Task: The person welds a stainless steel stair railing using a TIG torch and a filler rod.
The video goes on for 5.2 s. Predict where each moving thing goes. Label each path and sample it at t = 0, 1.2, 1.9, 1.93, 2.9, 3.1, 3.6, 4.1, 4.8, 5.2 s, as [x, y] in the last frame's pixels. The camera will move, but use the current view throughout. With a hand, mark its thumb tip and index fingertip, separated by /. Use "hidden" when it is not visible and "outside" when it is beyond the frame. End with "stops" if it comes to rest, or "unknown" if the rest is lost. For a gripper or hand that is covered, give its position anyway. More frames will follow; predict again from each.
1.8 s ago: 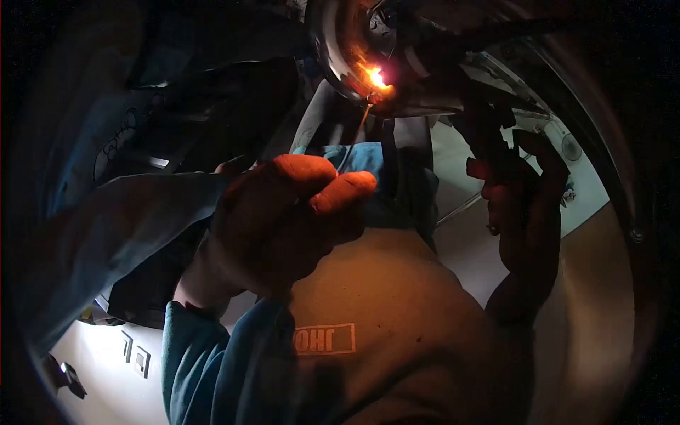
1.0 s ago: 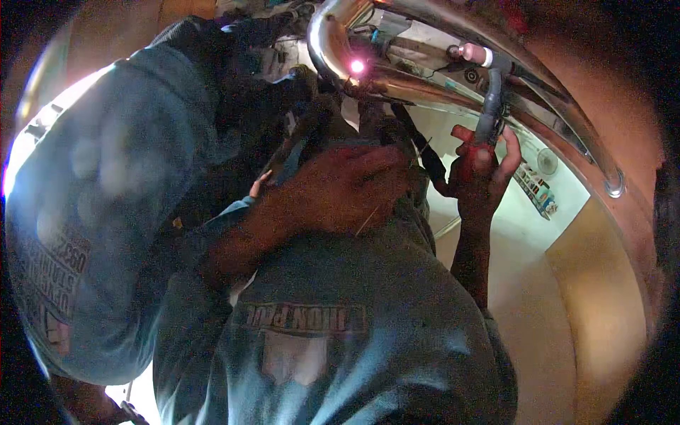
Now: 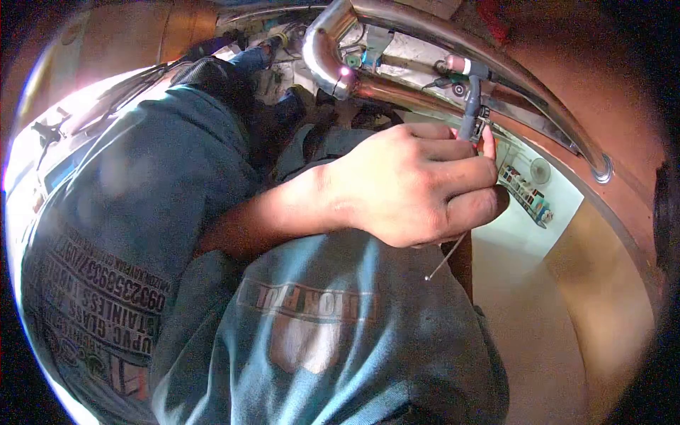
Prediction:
TIG torch with red and black handle: [470, 125] [547, 147] [544, 148] [545, 148] [538, 108] [483, 40] [413, 49] [397, 146] [396, 127] [398, 125]
thin metal filler rod: [459, 241] hidden hidden hidden hidden [222, 145] [272, 126] [311, 115] [324, 113] [326, 112]
left hand: [456, 212]/[483, 191] [536, 72]/[532, 57] [538, 73]/[533, 55] [538, 74]/[533, 55] [394, 110]/[391, 84] [269, 119]/[284, 101] [245, 137]/[265, 101] [303, 127]/[325, 99] [311, 127]/[338, 93] [312, 126]/[336, 97]
right hand: [469, 146]/[484, 127] [555, 145]/[561, 152] [544, 148]/[547, 149] [544, 147]/[549, 149] [528, 109]/[544, 116] [472, 56]/[501, 50] [400, 65]/[441, 56] [382, 161]/[420, 148] [388, 146]/[419, 123] [389, 144]/[421, 120]

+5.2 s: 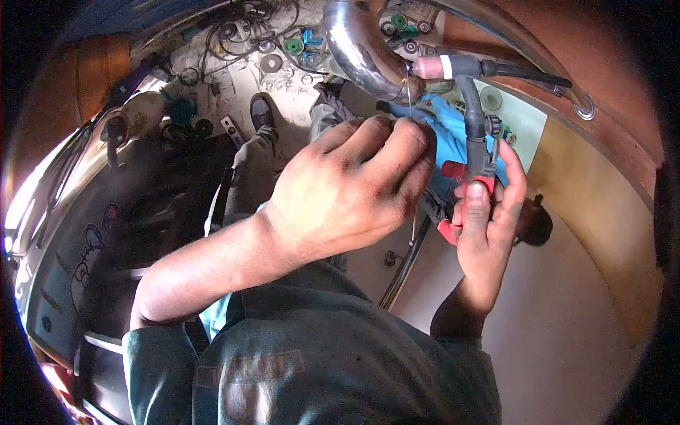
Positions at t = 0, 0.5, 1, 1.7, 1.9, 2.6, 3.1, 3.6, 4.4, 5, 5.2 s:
left hand: [389, 180]/[426, 138] [385, 181]/[424, 136] [400, 170]/[404, 156] [379, 179]/[427, 132] [381, 179]/[429, 129] [379, 183]/[419, 139] [376, 177]/[426, 132] [386, 179]/[420, 142] [381, 181]/[428, 134] [380, 180]/[427, 139] [383, 185]/[428, 146]
right hand: [479, 183]/[499, 146] [481, 183]/[504, 146] [482, 183]/[503, 147] [480, 187]/[503, 150] [481, 184]/[503, 148] [476, 190]/[499, 153] [472, 193]/[502, 157] stops

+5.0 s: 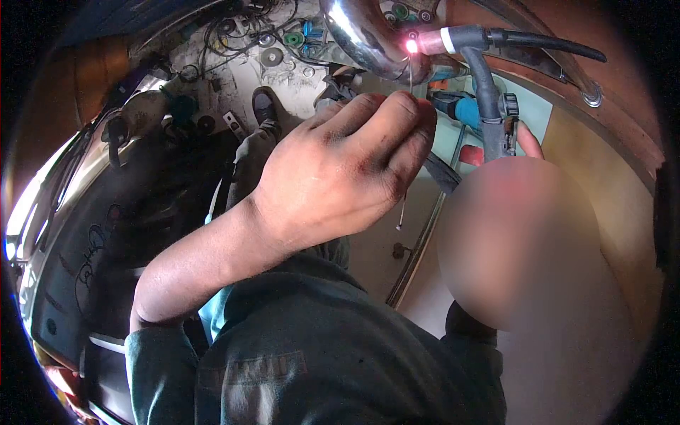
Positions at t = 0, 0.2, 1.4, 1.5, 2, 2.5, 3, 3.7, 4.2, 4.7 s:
TIG torch with red and black handle: [495, 138] [494, 137] [498, 143] [498, 144] [498, 145] [498, 146] [496, 151] [463, 177] [457, 237] [420, 238]
left hand: [381, 158]/[431, 109] [384, 163]/[432, 117] [377, 150]/[425, 105] [380, 148]/[426, 104] [363, 147]/[412, 110] [384, 145]/[429, 104] [381, 148]/[429, 109] [323, 195]/[321, 178] [357, 268]/[377, 248] [391, 288]/[393, 260]
right hand: [495, 172]/[522, 131] [491, 171]/[519, 128] [498, 173]/[524, 133] [496, 174]/[521, 134] [489, 174]/[516, 131] [491, 175]/[522, 133] [489, 181]/[519, 143] [447, 218]/[454, 191] [443, 274]/[436, 245] [464, 175]/[464, 171]

